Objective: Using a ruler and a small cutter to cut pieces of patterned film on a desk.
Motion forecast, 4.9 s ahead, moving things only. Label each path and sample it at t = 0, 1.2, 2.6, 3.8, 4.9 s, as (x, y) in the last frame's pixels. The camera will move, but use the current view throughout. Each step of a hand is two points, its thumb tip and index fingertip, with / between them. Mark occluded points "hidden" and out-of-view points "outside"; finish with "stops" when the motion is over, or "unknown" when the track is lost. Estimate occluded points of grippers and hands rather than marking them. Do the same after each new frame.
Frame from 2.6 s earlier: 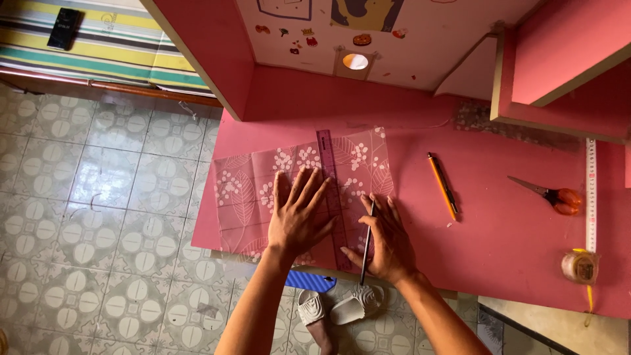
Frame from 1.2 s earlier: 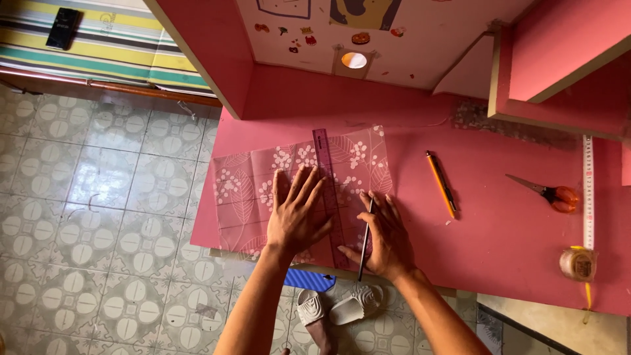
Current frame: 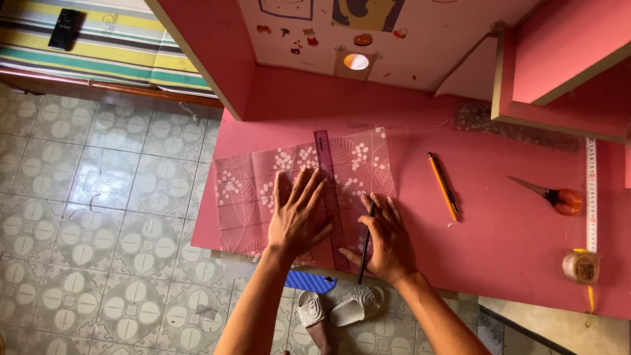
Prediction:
black pen: (366, 243) (367, 242) (390, 232) (358, 144) (380, 274)
left hand: (333, 222)/(325, 181) (332, 224)/(325, 181) (343, 232)/(332, 181) (338, 217)/(333, 180) (345, 229)/(334, 172)
right hand: (338, 250)/(358, 222) (340, 246)/(358, 221) (380, 209)/(363, 199) (336, 138)/(331, 141) (357, 256)/(354, 262)

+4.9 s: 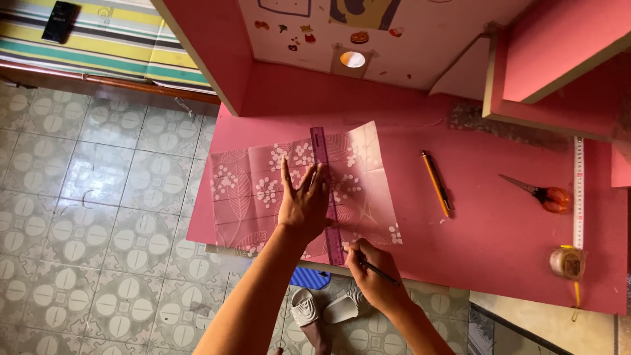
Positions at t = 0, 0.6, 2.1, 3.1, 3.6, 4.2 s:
black pen: (374, 268) (370, 231) (407, 199) stops
right hand: (351, 251)/(348, 256) (357, 218)/(361, 208) (346, 257)/(341, 238) (330, 250)/(339, 219) stops

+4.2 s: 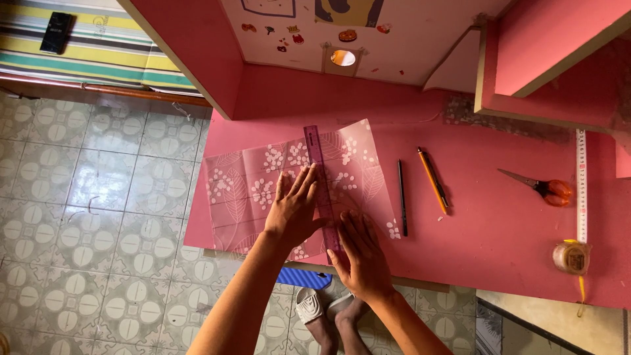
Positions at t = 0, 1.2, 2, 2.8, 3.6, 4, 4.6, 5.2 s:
small dark cutter: (438, 181) (438, 181) (434, 172) (361, 179) (326, 143) (332, 145) (330, 142) (328, 138)
right hand: (330, 251)/(337, 221) (332, 250)/(337, 219) (434, 187)/(441, 179) (355, 184)/(354, 168) (317, 156)/(313, 142) (329, 151)/(327, 148) (328, 149)/(325, 139) (323, 155)/(327, 138)

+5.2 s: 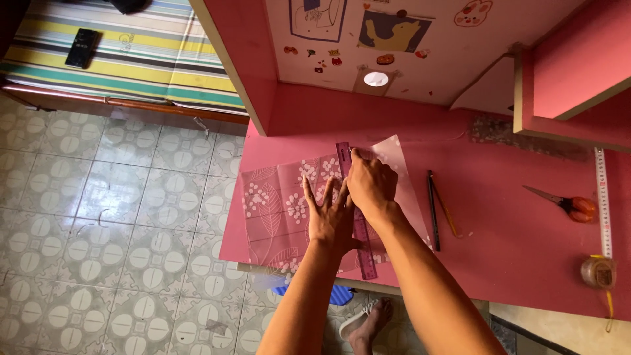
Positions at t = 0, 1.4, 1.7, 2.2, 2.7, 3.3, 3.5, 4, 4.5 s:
small dark cutter: (354, 155) (358, 184) (359, 191) (361, 201) (370, 225) (373, 249) (375, 256) (378, 269) (379, 275)
right hand: (351, 171)/(353, 155) (359, 195)/(358, 180) (365, 208)/(360, 192) (369, 219)/(361, 200) (367, 241)/(367, 221) (374, 264)/(373, 246) (376, 272)/(373, 252) (380, 286)/(377, 267) (380, 295)/(377, 275)

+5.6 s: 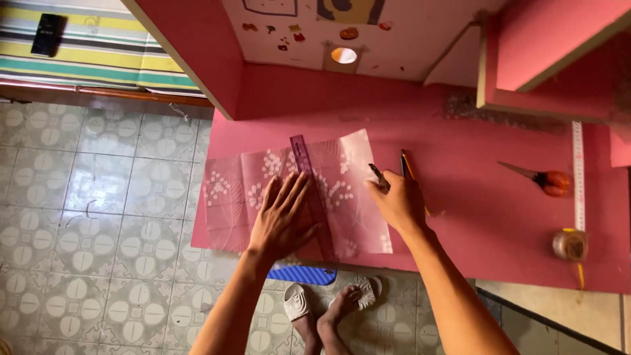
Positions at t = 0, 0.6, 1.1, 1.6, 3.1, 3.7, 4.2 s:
translucent floral film sheet: (293, 200) (292, 200) (280, 206) (265, 208) (265, 206) (264, 204) (260, 209)
narrow strip of floral film: (355, 197) (360, 191) (362, 193) (355, 196) (410, 173) (416, 156) (415, 174)
small dark cutter: (381, 177) (382, 166) (388, 166) (381, 168) (440, 132) (425, 165) (350, 182)
left hand: (321, 228)/(311, 181) (318, 223)/(304, 180) (316, 224)/(304, 180) (313, 213)/(306, 180) (299, 172)/(301, 138) (302, 170)/(300, 140) (230, 229)/(184, 210)
right hand: (368, 185)/(380, 192) (372, 177)/(375, 176) (374, 179)/(382, 181) (366, 177)/(376, 186) (416, 144)/(424, 150) (412, 156)/(424, 157) (355, 193)/(355, 182)

